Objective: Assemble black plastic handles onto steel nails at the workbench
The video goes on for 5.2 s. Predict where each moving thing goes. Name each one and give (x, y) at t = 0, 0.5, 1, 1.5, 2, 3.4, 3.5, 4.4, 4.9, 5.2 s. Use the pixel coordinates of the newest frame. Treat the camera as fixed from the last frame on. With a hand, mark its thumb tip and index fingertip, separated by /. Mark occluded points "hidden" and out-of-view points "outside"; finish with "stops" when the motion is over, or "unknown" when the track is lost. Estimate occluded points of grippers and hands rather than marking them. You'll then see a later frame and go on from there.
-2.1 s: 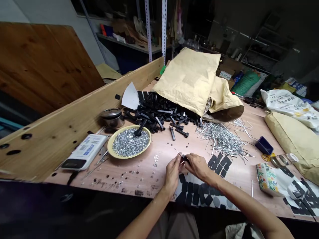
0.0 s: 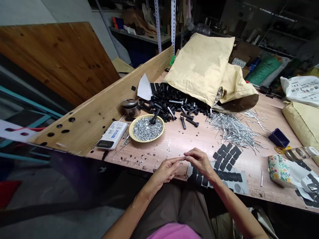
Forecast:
black plastic handle with steel nail: (180, 160) (187, 165) (192, 167) (194, 165) (202, 165) hidden hidden hidden hidden hidden
left hand: (183, 162)/(186, 157) (188, 167)/(191, 165) (193, 171)/(194, 168) (194, 170)/(197, 167) (204, 163)/(203, 159) (219, 154)/(211, 148) (221, 154)/(213, 148) (203, 144)/(198, 140) (188, 129)/(190, 124) unknown
right hand: (185, 157)/(182, 156) (192, 162)/(188, 163) (196, 166)/(193, 167) (198, 165)/(195, 166) (207, 164)/(203, 168) (227, 170)/(226, 174) (227, 169)/(226, 174) (220, 146)/(216, 147) (191, 126)/(191, 125) (179, 123)/(182, 126)

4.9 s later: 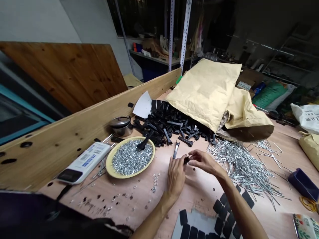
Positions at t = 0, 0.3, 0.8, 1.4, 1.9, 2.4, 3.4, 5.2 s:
bunch of black plastic handles: (186, 160) (179, 160) (167, 159) (170, 160) (170, 160) (172, 161) (194, 188) (199, 196)
right hand: (187, 160)/(187, 157) (174, 150)/(177, 154) (184, 141)/(180, 139) (186, 152)/(184, 151) (176, 150)/(178, 154) (169, 138)/(164, 139) (229, 177)/(230, 180) (233, 187)/(229, 187)

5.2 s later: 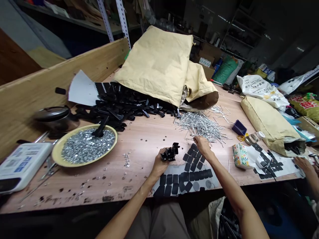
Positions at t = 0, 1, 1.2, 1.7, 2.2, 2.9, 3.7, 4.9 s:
bunch of black plastic handles: (170, 153) (168, 152) (167, 152) (169, 152) (165, 147) (168, 145) (165, 142) (176, 148)
right hand: (195, 140)/(193, 141) (195, 138)/(192, 139) (190, 137)/(188, 137) (180, 146)/(177, 140) (185, 133)/(184, 136) (177, 141)/(170, 140) (181, 125)/(180, 126) (173, 135)/(166, 129)

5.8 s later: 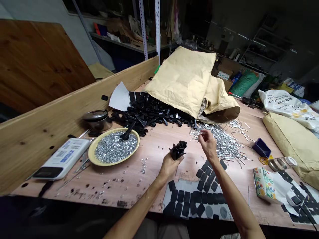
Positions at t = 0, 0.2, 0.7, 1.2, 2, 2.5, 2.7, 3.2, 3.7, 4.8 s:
bunch of black plastic handles: (178, 149) (184, 154) (186, 155) (184, 153) (193, 151) (198, 155) (193, 160) (190, 158) (183, 154) (177, 149)
left hand: (183, 157)/(183, 154) (186, 161)/(186, 156) (186, 164)/(187, 159) (188, 162)/(188, 157) (196, 154)/(193, 151) (200, 159)/(198, 155) (197, 161)/(197, 154) (186, 156)/(180, 159) (184, 150)/(183, 156) (164, 153)/(168, 156)
right hand: (198, 137)/(198, 130) (193, 143)/(197, 129) (192, 149)/(197, 140) (198, 147)/(194, 141) (188, 161)/(190, 148) (194, 159)/(190, 154) (189, 163)/(189, 156) (196, 159)/(195, 156) (185, 160)/(184, 158) (173, 182)/(170, 186)

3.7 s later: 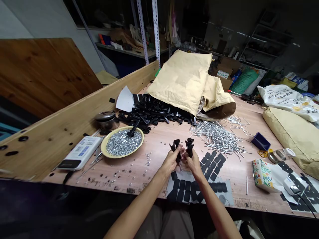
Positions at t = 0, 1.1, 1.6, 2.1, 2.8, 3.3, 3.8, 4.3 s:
bunch of black plastic handles: (183, 148) (178, 144) stops
black plastic handle with steel nail: hidden (160, 160) (161, 194) (129, 201) (137, 170) (144, 174) (146, 178) (151, 174)
left hand: (183, 143)/(183, 149) (165, 145)/(169, 149) (173, 193)/(176, 191) (140, 173)/(144, 174) (140, 167)/(152, 162) (146, 174)/(158, 168) (150, 178)/(156, 180) (151, 179)/(157, 175)
right hand: (185, 153)/(184, 152) (174, 170)/(172, 175) (172, 184)/(171, 179) (153, 151)/(151, 154) (143, 158)/(146, 162) (149, 171)/(152, 168) (154, 174)/(150, 174) (155, 172)/(152, 174)

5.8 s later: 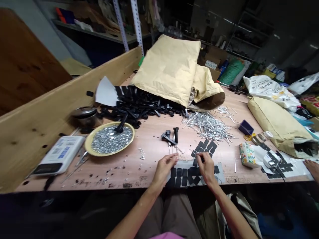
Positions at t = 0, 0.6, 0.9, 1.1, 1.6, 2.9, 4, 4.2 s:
black plastic handle with steel nail: (168, 139) (168, 139) (168, 139) (168, 138) (175, 144) (178, 164) (129, 176) (125, 174)
left hand: (178, 156)/(177, 155) (178, 147)/(179, 146) (174, 145)/(177, 143) (174, 146)/(177, 146) (181, 145)/(184, 144) (180, 159)/(182, 159) (147, 167)/(149, 168) (135, 169)/(138, 163)
right hand: (197, 155)/(195, 156) (211, 146)/(209, 148) (209, 148)/(208, 151) (208, 151)/(207, 154) (206, 153)/(204, 156) (205, 158)/(204, 161) (164, 159)/(162, 160) (148, 153)/(145, 156)

